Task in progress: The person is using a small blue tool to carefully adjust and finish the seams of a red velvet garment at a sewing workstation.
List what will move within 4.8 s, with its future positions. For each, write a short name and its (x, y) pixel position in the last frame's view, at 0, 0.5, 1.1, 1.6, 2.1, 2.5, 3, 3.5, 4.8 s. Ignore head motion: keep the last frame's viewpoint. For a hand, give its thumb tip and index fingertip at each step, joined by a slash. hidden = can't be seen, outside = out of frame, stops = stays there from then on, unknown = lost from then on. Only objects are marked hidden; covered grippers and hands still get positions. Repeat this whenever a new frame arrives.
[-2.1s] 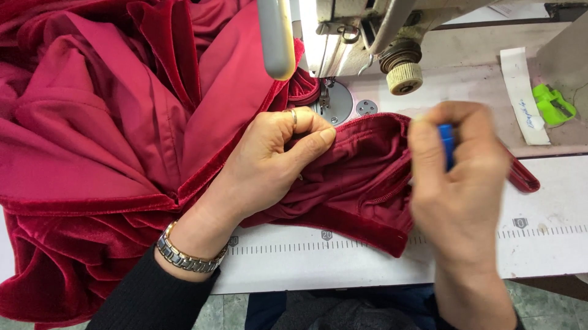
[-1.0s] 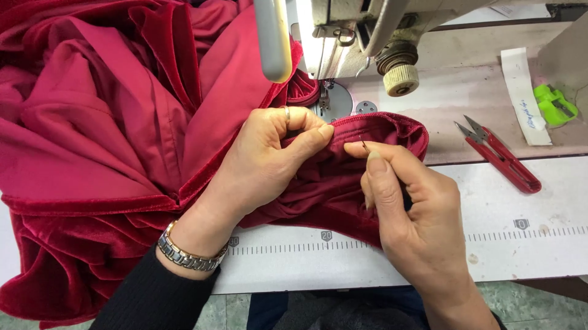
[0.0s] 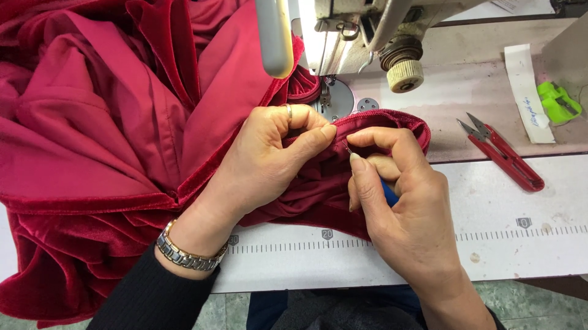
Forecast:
blue seam ripper: (389, 192) (386, 190) (388, 193) (390, 194) (392, 193) (391, 192) (392, 194) (386, 166) (399, 194)
left hand: (333, 128)/(327, 156) (335, 129)/(330, 156) (337, 133)/(335, 155) (338, 135)/(338, 156) (339, 135)/(338, 157) (340, 136)/(339, 158) (339, 137)/(337, 159) (342, 140)/(331, 166) (337, 141)/(337, 157)
right hand: (355, 161)/(352, 142) (353, 159)/(352, 141) (354, 161)/(353, 144) (354, 163)/(351, 145) (353, 162)/(349, 149) (353, 161)/(351, 148) (355, 158)/(353, 146) (385, 141)/(368, 131) (358, 164)/(354, 139)

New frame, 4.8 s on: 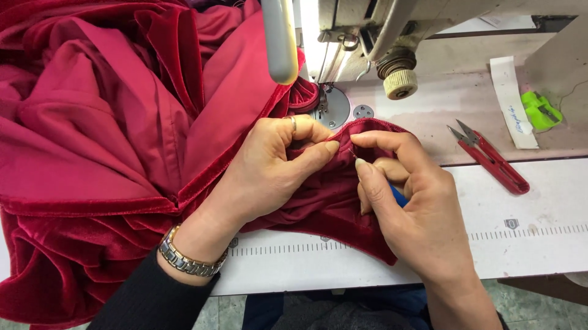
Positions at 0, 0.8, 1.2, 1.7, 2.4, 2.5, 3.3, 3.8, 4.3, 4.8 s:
blue seam ripper: (397, 194) (392, 193) (391, 194) (390, 195) (405, 154) (482, 131) (434, 175) (403, 203) (419, 178) (435, 154)
left hand: (338, 144)/(338, 159) (338, 144)/(338, 159) (337, 144)/(338, 159) (338, 145)/(336, 163) (338, 149)/(333, 166) (337, 147)/(335, 165) (343, 141)/(320, 169) (333, 148)/(328, 168) (330, 144)/(328, 168) (328, 143)/(325, 173)
right hand: (358, 166)/(354, 143) (355, 164)/(347, 145) (355, 162)/(350, 144) (355, 163)/(350, 144) (371, 137)/(379, 149) (440, 120)/(442, 125) (444, 144)/(429, 120) (365, 174)/(357, 141) (429, 133)/(418, 117) (400, 131)/(403, 139)

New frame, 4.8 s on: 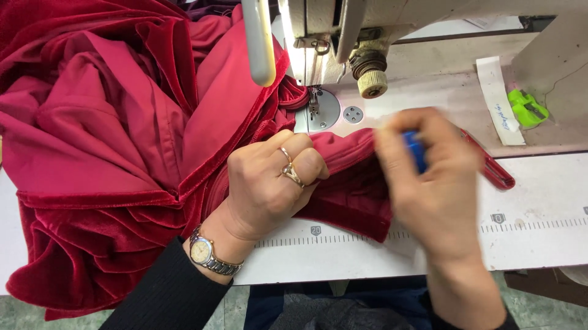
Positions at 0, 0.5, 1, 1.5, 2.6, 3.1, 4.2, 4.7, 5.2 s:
blue seam ripper: (414, 151) (401, 177) (388, 203) (386, 203) hidden (333, 147) (389, 176) (432, 172) (476, 137)
left hand: (312, 142)/(309, 170) (316, 146)/(321, 169) (320, 148)/(318, 170) (325, 147)/(309, 170) (323, 147)/(318, 168) (325, 148)/(318, 172) (333, 150)/(315, 170) (310, 145)/(313, 172) (292, 147)/(299, 169)
right hand: (381, 130)/(384, 137) (364, 166)/(354, 150) (351, 173)/(349, 155) (350, 175)/(347, 155) (354, 165)/(346, 152) (344, 152)/(341, 164) (335, 182)/(338, 133) (369, 163)/(376, 156) (433, 119)/(440, 124)

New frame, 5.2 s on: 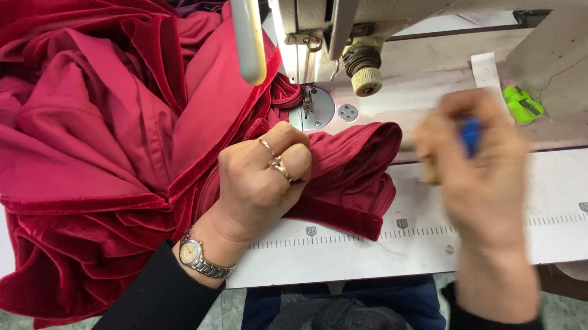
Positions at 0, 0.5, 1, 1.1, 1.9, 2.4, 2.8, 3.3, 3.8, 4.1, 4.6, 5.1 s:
blue seam ripper: (470, 136) (366, 130) (373, 187) (372, 187) (369, 175) (407, 158) (402, 147) (368, 157) (348, 153) (337, 150) (377, 193) (377, 192)
left hand: (285, 147)/(293, 170) (321, 130)/(306, 160) (309, 124)/(304, 167) (309, 124)/(300, 165) (308, 124)/(285, 165) (308, 129)/(268, 155) (310, 132)/(272, 162) (311, 134)/(271, 160) (320, 133)/(312, 160) (317, 129)/(300, 160) (319, 134)/(307, 160) (318, 139)/(310, 160)
right hand: (427, 118)/(434, 122) (380, 138)/(348, 130) (335, 161)/(329, 141) (335, 161)/(329, 141) (334, 161)/(340, 138) (372, 142)/(376, 146) (369, 132)/(375, 139) (338, 142)/(343, 148) (355, 166)/(341, 156) (346, 159)/(338, 147) (340, 162)/(335, 151) (340, 162)/(333, 152)

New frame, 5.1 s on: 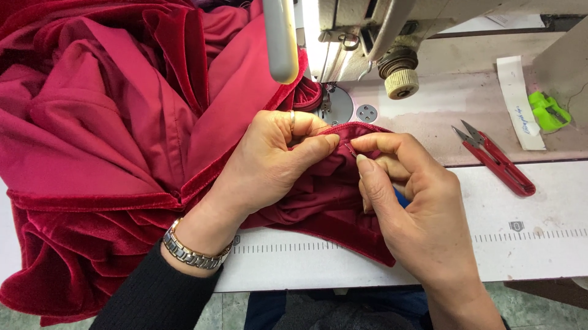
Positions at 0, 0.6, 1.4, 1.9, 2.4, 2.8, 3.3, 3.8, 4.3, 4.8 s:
blue seam ripper: (400, 196) (398, 196) (358, 146) (359, 150) (359, 151) (359, 151) (358, 152) (356, 151) (458, 145) (395, 171)
right hand: (362, 163)/(353, 152) (359, 163)/(351, 155) (369, 153)/(359, 140) (368, 161)/(354, 138) (366, 153)/(354, 142) (369, 161)/(357, 146) (365, 161)/(357, 150) (363, 159)/(357, 148) (472, 118)/(431, 117) (352, 155)/(357, 146)

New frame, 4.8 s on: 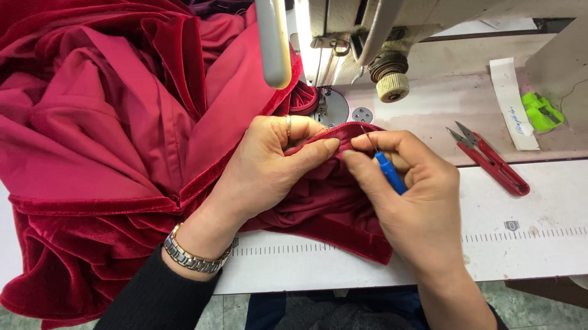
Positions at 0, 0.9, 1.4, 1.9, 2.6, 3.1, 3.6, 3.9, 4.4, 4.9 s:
blue seam ripper: (390, 172) (397, 195) (396, 195) (394, 197) (386, 196) (401, 198) (393, 196) stops
left hand: (337, 142)/(327, 163) (332, 136)/(332, 152) (333, 136)/(332, 154) (335, 138)/(328, 158) (335, 137)/(327, 159) (332, 140)/(329, 157) (332, 140)/(333, 155) (333, 139)/(328, 157) stops
right hand: (347, 157)/(352, 148) (359, 159)/(348, 145) (358, 159)/(348, 147) (355, 161)/(347, 146) (352, 161)/(346, 148) (361, 159)/(354, 145) (355, 161)/(348, 148) stops

